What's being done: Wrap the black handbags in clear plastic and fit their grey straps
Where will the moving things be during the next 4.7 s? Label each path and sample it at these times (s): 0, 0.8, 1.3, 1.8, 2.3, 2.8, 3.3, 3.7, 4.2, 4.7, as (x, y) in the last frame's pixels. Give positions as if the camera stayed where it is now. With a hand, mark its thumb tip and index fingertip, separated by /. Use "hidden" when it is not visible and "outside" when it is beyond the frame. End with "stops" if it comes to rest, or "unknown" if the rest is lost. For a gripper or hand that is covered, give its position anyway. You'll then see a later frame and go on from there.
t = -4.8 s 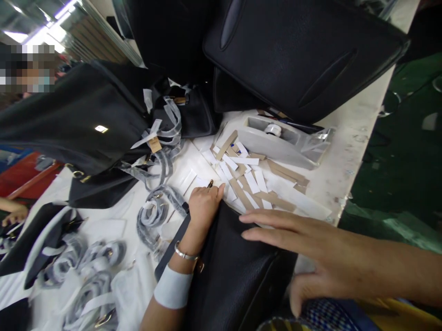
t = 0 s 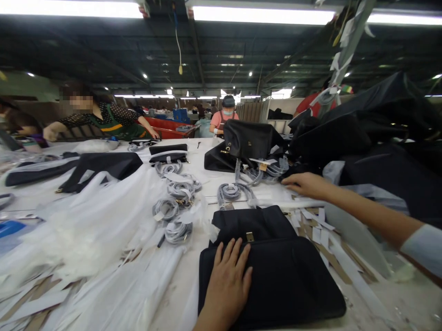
black handbag: (269, 268) (267, 260) (264, 256) (264, 262) (269, 261) (264, 262) (266, 264) (269, 276) (271, 276) (263, 271)
left hand: (250, 267)/(251, 245) (249, 269)/(251, 245) (254, 273)/(253, 247) (256, 276)/(254, 249) unknown
right hand: (286, 177)/(286, 172) (233, 210)/(234, 210) (230, 205)/(231, 203) unknown

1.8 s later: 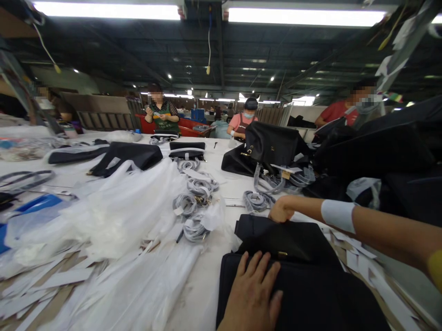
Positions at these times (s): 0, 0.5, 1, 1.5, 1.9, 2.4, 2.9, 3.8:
black handbag: (294, 280) (295, 280) (294, 281) (296, 283) (301, 299) (300, 299) (288, 291) (287, 284)

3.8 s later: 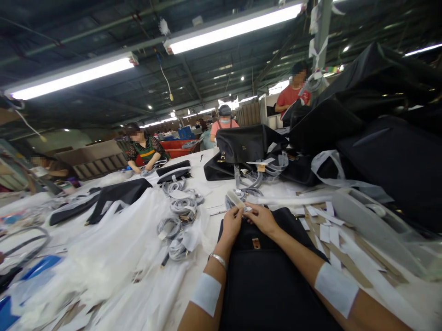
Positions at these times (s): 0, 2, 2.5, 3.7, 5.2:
left hand: (245, 207)/(245, 206) (256, 213)/(254, 214) (258, 211)/(261, 208) (254, 226)/(256, 227) (258, 269)/(255, 252)
right hand: (244, 213)/(241, 205) (268, 195)/(262, 195) (267, 193)/(262, 194) (250, 229)/(256, 242) (251, 237)/(253, 244)

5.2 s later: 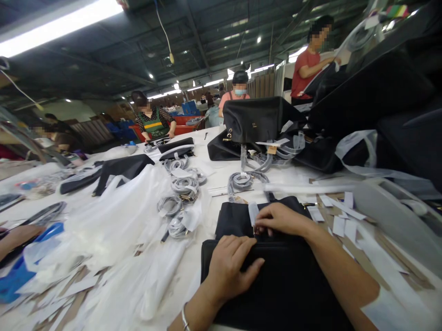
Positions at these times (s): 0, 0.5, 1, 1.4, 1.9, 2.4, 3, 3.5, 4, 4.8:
black handbag: (271, 268) (269, 266) (271, 267) (267, 267) (275, 270) (269, 266) (272, 267) (276, 272) (272, 238) (279, 284)
left hand: (261, 259)/(259, 242) (261, 258)/(258, 242) (260, 256)/(259, 241) (259, 252)/(258, 239) (261, 249)/(253, 243) (259, 244)/(247, 240) (263, 254)/(249, 243) (278, 264)/(262, 251) (258, 207)/(256, 203) outside
right hand: (255, 224)/(256, 230) (260, 236)/(252, 232) (258, 232)/(248, 227) (254, 204)/(251, 206) (286, 252)/(282, 236) (286, 234)/(292, 243) (311, 247)/(307, 229) (372, 291)/(344, 258) (287, 231)/(281, 210) (263, 296)/(240, 297)

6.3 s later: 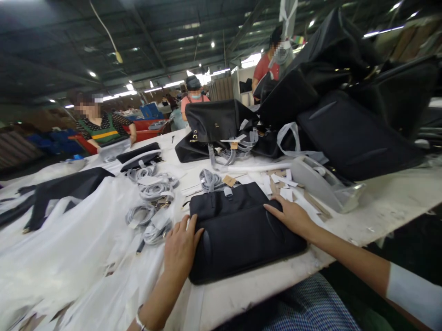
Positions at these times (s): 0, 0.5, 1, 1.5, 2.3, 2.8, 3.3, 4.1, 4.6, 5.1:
black handbag: (242, 230) (241, 231) (255, 231) (245, 234) (236, 244) (229, 249) (227, 242) (244, 240) (248, 247) (243, 247)
long translucent white plastic strip: hidden hidden hidden hidden hidden hidden (134, 204) (210, 197) (215, 207) (215, 216)
left hand: (202, 227)/(199, 217) (230, 219)/(224, 210) (224, 208)/(219, 221) (225, 217)/(223, 217) (207, 247)/(200, 227) (230, 267)/(219, 239) (230, 267)/(218, 238) (227, 240)/(217, 224) (223, 239)/(214, 224) (201, 222)/(203, 211)
right hand: (265, 205)/(270, 200) (292, 240)/(286, 224) (301, 264)/(299, 234) (261, 247)/(252, 226) (259, 239)/(246, 218) (161, 246)/(155, 252) (129, 200)/(130, 197) (222, 196)/(213, 187) (215, 219)/(225, 230) (219, 234)/(228, 229)

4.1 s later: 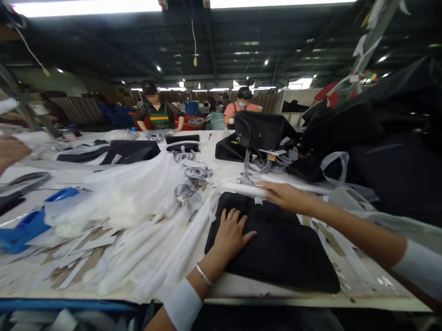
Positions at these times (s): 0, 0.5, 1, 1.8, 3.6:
black handbag: (273, 239) (278, 244) (269, 244) (270, 242) (269, 247)
long translucent white plastic strip: (252, 191) (251, 201) (248, 209) (193, 208) (191, 217)
left hand: (256, 233)/(249, 217) (255, 229)/(249, 215) (236, 209)/(239, 202) (233, 223)/(233, 207) (225, 226)/(226, 208)
right hand: (265, 193)/(256, 184) (252, 210)/(254, 225) (250, 225)/(256, 226) (252, 227)/(256, 225) (311, 255)/(311, 253)

